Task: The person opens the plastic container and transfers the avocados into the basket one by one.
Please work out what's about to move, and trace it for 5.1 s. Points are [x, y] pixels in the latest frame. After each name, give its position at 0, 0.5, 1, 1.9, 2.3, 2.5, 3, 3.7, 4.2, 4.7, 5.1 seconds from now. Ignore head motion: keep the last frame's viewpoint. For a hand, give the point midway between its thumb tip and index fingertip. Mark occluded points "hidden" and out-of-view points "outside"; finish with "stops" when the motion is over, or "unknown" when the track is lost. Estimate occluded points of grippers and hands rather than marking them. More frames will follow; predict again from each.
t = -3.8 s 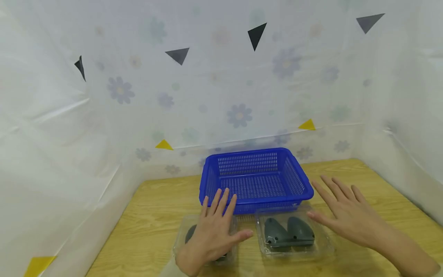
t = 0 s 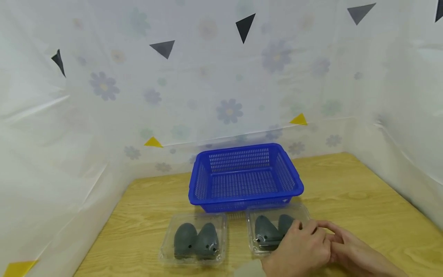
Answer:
dark green avocado: [289, 226] [289, 226] [289, 226] [289, 226] [289, 226] [289, 226] [289, 226] [289, 226] [289, 226] [289, 226] [274, 236]
left hand: [329, 245] [329, 240] [327, 243] [303, 239] [291, 229] [284, 222] [263, 204] [266, 225] [276, 242] stops

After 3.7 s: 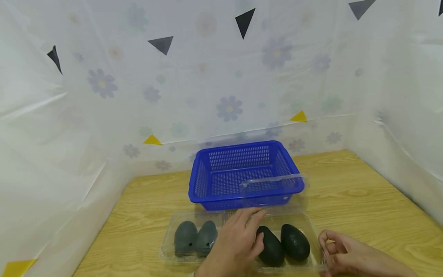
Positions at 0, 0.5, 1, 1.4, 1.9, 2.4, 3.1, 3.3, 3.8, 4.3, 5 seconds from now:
dark green avocado: [295, 242] [295, 242] [295, 242] [278, 236] [277, 238] [277, 235] [278, 220] [269, 213] [253, 191] [249, 166] [244, 163]
left hand: [267, 223] [277, 240] stops
right hand: [329, 257] [327, 238] [303, 233] [288, 242] [287, 244] [289, 241] [299, 223] [298, 212] [291, 189] [274, 163] [265, 159]

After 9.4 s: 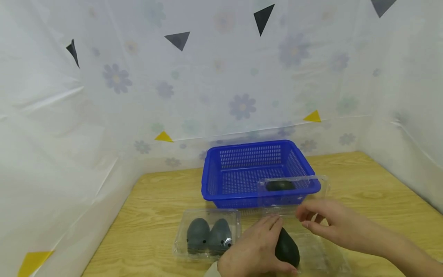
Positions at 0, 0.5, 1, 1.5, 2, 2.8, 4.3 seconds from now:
dark green avocado: [287, 248] [287, 248] [287, 247] [287, 247] [288, 245] [299, 239] [314, 191]
right hand: [301, 222] [300, 243] [292, 249] [285, 248] [279, 244] [293, 236] [305, 187]

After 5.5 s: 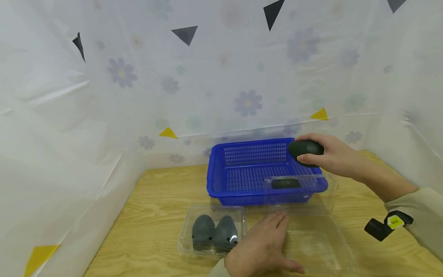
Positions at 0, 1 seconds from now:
right hand: [298, 149] [294, 158]

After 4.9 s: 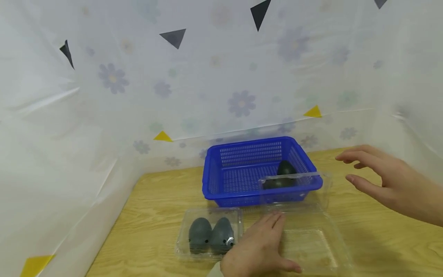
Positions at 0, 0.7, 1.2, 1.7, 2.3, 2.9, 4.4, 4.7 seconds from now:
clear plastic clamshell container: [299, 232] [299, 232] [299, 232] [300, 232] [304, 233] [319, 233] [355, 227] [361, 227]
left hand: [297, 239] [297, 240] [297, 240] [296, 239] [301, 240] [317, 239] [354, 240] [363, 241]
right hand: [344, 169] [339, 217] [316, 241] [311, 242] [319, 244] [336, 242] [365, 222] [372, 223]

